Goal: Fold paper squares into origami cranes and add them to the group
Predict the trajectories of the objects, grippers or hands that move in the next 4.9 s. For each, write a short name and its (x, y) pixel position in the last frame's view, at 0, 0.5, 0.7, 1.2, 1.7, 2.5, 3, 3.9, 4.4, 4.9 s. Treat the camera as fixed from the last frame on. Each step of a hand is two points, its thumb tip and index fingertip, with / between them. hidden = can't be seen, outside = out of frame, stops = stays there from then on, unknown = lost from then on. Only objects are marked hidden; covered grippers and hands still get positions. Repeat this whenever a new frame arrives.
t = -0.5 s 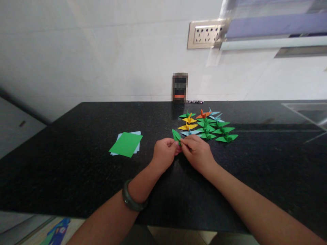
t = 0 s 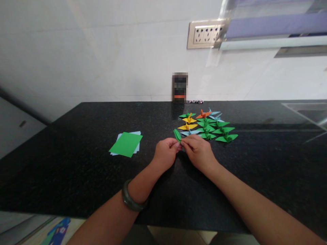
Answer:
green folded paper crane: (178, 137) (179, 138) (179, 138) (179, 139) (184, 137) (184, 135) (181, 141) (181, 142) stops
right hand: (183, 143)/(178, 144) (182, 144)/(179, 144) (183, 145)/(179, 145) (183, 144)/(181, 145) (184, 143)/(184, 143) (185, 141)/(185, 141) (182, 143)/(184, 139) (184, 145)/(186, 145) (183, 144)/(183, 148) (185, 145)/(185, 149)

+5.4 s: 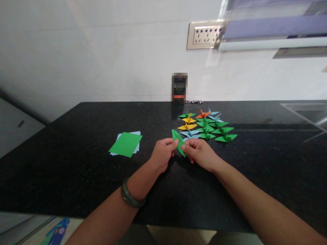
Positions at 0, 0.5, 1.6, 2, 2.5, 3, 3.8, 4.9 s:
left hand: (181, 139)/(179, 148) (181, 140)/(180, 148) (186, 150)/(183, 158) (184, 148)/(184, 151) (185, 143)/(185, 151) (187, 143)/(188, 149) (187, 146)/(189, 151) (186, 142)/(186, 148)
right hand: (181, 148)/(187, 153) (178, 147)/(181, 154) (184, 144)/(188, 146) (186, 149)/(182, 151) (188, 144)/(184, 141) (185, 143)/(185, 146) (184, 143)/(188, 149) (185, 142)/(186, 144)

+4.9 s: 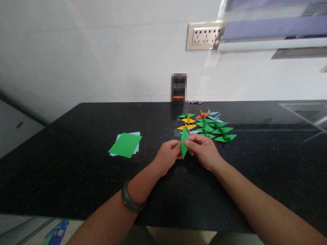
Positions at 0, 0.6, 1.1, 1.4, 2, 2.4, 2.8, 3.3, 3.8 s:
left hand: (186, 142)/(186, 148) (184, 145)/(180, 143) (184, 142)/(184, 144) (184, 142)/(182, 144) (184, 143)/(183, 145) (182, 139)/(181, 147) (183, 140)/(182, 147) (182, 141)/(183, 145) (186, 146)/(184, 137)

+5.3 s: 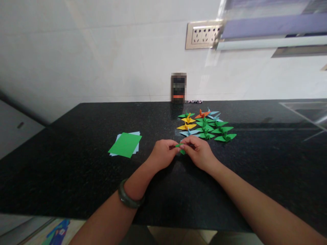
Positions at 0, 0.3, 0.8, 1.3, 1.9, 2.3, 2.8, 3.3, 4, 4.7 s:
green folded paper crane: (181, 148) (182, 147) (179, 144) (181, 142) (179, 142) (180, 142) (179, 142) (178, 142) (181, 141) (181, 141)
right hand: (182, 146)/(182, 146) (182, 144)/(183, 148) (182, 145)/(184, 152) (186, 140)/(184, 139) (183, 145)/(181, 142) (182, 145)/(179, 139) (185, 143)/(182, 143) (182, 145)/(182, 145) (186, 146)/(181, 148) (187, 141)/(185, 137)

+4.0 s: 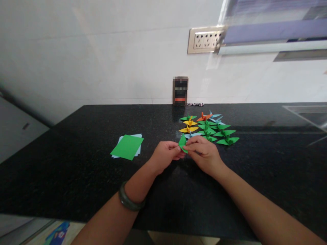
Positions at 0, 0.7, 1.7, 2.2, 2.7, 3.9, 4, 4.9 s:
left hand: (184, 148)/(184, 151) (184, 147)/(182, 151) (182, 142)/(182, 145) (184, 145)/(185, 144) (180, 143)/(182, 144) (182, 146)/(183, 154) (182, 145)/(184, 153) (182, 147)/(182, 150)
right hand: (188, 149)/(183, 151) (188, 144)/(186, 140) (187, 144)/(186, 149) (184, 149)/(187, 150) (184, 149)/(185, 151) (185, 148)/(184, 154) (184, 149)/(184, 155) (183, 148)/(184, 149)

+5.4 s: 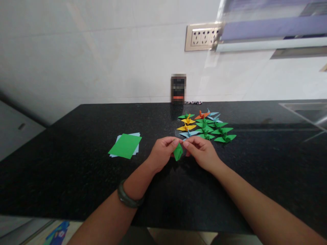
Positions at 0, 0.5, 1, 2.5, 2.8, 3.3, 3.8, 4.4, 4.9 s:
green folded paper crane: (178, 151) (179, 155) (178, 156) (178, 144) (179, 141) (181, 141) (184, 144) stops
left hand: (181, 141)/(182, 144) (183, 142)/(185, 152) (183, 143)/(175, 143) (183, 143)/(182, 145) (184, 144)/(178, 135) (182, 142)/(179, 144) (185, 145)/(182, 148) (182, 143)/(180, 147) (182, 143)/(179, 149)
right hand: (183, 144)/(183, 148) (182, 147)/(180, 144) (182, 151)/(180, 146) (182, 143)/(182, 145) (180, 148)/(175, 146) (185, 145)/(180, 142) (184, 144)/(187, 145) (187, 141)/(190, 145) (188, 142)/(189, 144)

